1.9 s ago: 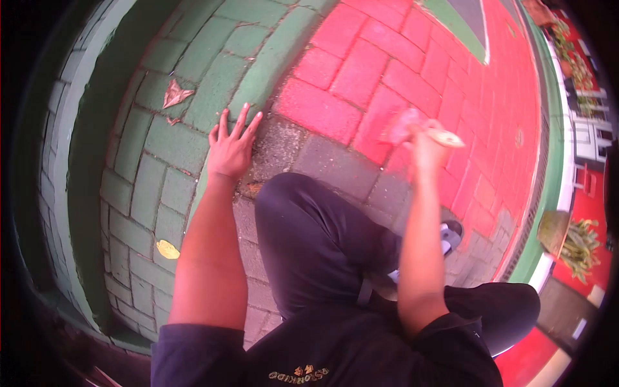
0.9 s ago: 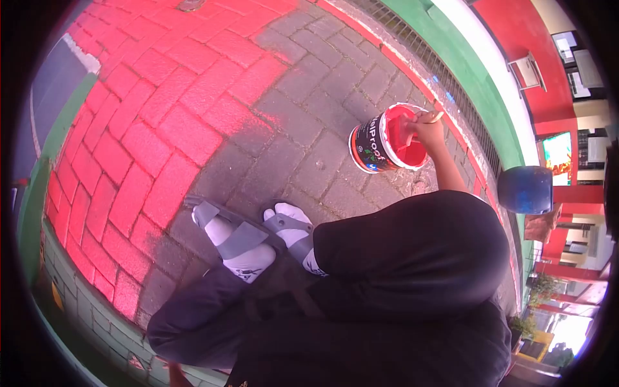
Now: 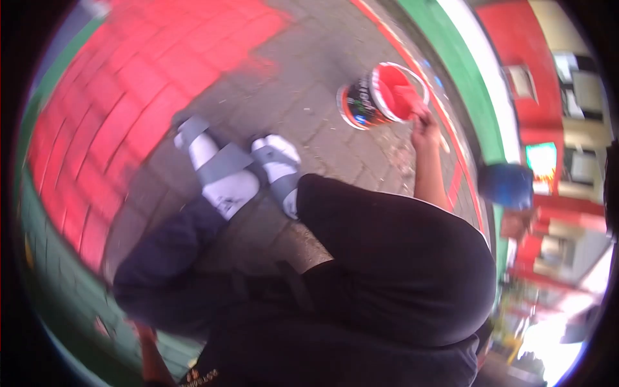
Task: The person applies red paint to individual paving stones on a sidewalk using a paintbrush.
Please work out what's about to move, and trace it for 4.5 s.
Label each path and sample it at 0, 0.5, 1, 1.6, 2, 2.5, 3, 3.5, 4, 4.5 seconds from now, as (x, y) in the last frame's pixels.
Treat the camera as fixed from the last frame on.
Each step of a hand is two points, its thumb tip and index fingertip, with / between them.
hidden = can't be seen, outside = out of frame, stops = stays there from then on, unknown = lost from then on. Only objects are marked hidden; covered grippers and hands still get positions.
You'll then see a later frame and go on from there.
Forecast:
paintbrush with pale wooden handle: (416, 106) (496, 45) hidden (142, 153) (114, 177) (104, 169) (137, 215) (120, 189) (95, 147) (129, 211)
left hand: (127, 313)/(132, 316) (136, 319)/(123, 322) (124, 326)/(119, 331) (123, 331)/(116, 330) (97, 290)/(86, 292) (98, 286)/(86, 286) stops
right hand: (424, 110)/(422, 106) (500, 59)/(494, 44) unknown

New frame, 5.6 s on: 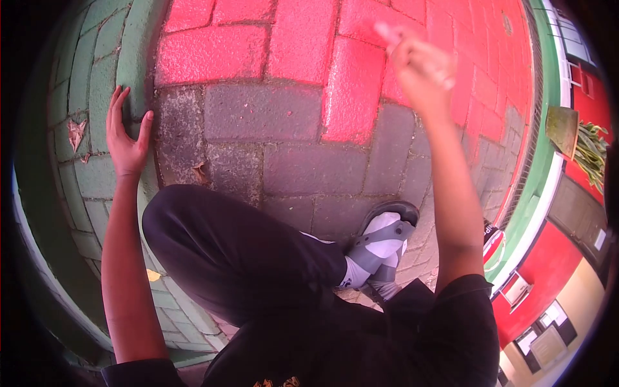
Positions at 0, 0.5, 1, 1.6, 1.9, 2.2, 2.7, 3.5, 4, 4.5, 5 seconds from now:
paintbrush with pale wooden handle: (406, 48) (311, 114) (224, 119) (261, 112) (249, 26) (298, 51) (156, 57) (137, 40) (160, 72) (133, 103) (162, 90)
right hand: (387, 56)/(393, 66) (301, 114)/(320, 125) (220, 119)/(224, 122) (266, 113)/(270, 118) (227, 28)/(241, 22) (288, 39)/(292, 41) (154, 50)/(151, 56) (136, 46)/(141, 50) (163, 91)/(164, 89) (134, 108)/(140, 109) (156, 106)/(161, 103)

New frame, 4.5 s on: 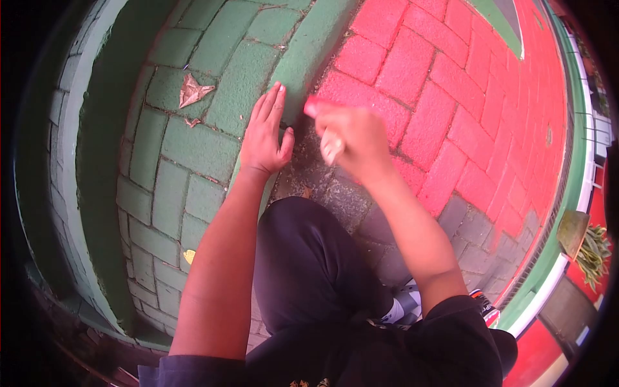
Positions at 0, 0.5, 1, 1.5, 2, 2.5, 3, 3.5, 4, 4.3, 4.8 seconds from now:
paintbrush with pale wooden handle: (324, 123) (351, 129) (400, 155) (445, 139) (435, 128) (406, 136) (402, 92) (340, 79) (335, 78) (367, 99) (361, 104)
right hand: (324, 127)/(328, 131) (342, 138)/(343, 137) (387, 160)/(388, 165) (428, 134)/(431, 141) (429, 121)/(428, 131) (404, 123)/(408, 137) (392, 102)/(387, 100) (341, 77)/(345, 83) (333, 90)/(335, 93) (355, 95)/(356, 103) (359, 96)/(371, 103)

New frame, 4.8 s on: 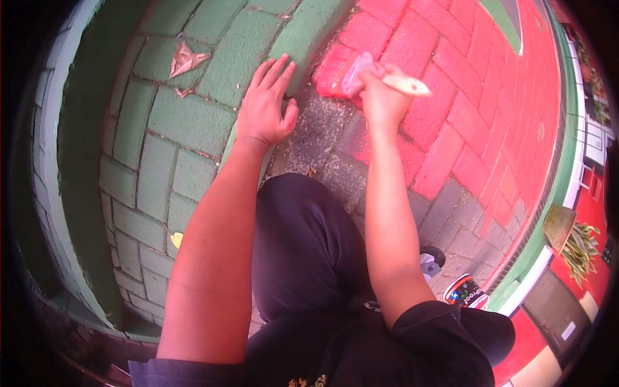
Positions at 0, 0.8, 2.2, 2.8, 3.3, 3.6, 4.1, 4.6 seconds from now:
paintbrush with pale wooden handle: (369, 77) (345, 54) (396, 77) (429, 106) (431, 100) (438, 102) (442, 173) (451, 190)
right hand: (368, 69)/(379, 77) (347, 52)/(345, 51) (386, 63)/(387, 72) (416, 100)/(417, 112) (420, 98)/(412, 96) (426, 106)/(425, 105) (432, 159)/(427, 169) (451, 179)/(448, 181)

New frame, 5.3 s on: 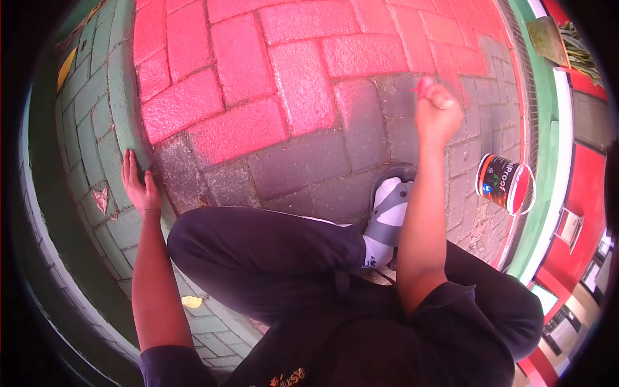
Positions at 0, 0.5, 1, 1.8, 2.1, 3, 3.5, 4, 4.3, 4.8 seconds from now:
paintbrush with pale wooden handle: (431, 94) (329, 42) (331, 65) (205, 159) (271, 121) (426, 136) (553, 166) (523, 186) (524, 190) (528, 197)
left hand: (145, 172)/(131, 149) (141, 171)/(131, 148) (140, 169)/(132, 148) (166, 235)/(143, 222) (167, 235)/(144, 222) (199, 213)/(188, 204) (172, 295)/(161, 286) (193, 246)/(194, 220) (194, 241)/(195, 217) (194, 241)/(191, 227)
right hand: (420, 88)/(414, 95) (324, 56)/(320, 60) (311, 75)/(325, 81) (200, 157)/(209, 154) (248, 105)/(260, 116) (420, 128)/(436, 142) (556, 162)/(556, 166) (530, 180)/(527, 184) (527, 184)/(522, 187) (529, 192)/(530, 191)

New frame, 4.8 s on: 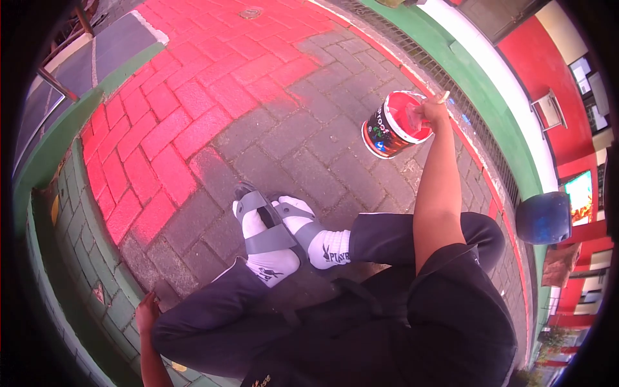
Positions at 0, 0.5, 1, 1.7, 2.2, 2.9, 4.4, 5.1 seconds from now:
paintbrush with pale wooden handle: (424, 111) (434, 106) (268, 98) (117, 243) (118, 236) (126, 230) (144, 192) (129, 232)
left hand: (157, 305)/(153, 295) (141, 303)/(130, 293) (141, 309)/(129, 307) (139, 309)/(129, 306) (139, 309)/(130, 306) (138, 309)/(130, 305) (142, 301)/(128, 293) (142, 301)/(128, 291)
right hand: (418, 106)/(420, 106) (443, 106)/(436, 103) (276, 93)/(269, 89) (116, 241)/(119, 240) (114, 235)/(117, 235) (123, 227)/(125, 227) (139, 194)/(142, 197) (128, 231)/(128, 230)

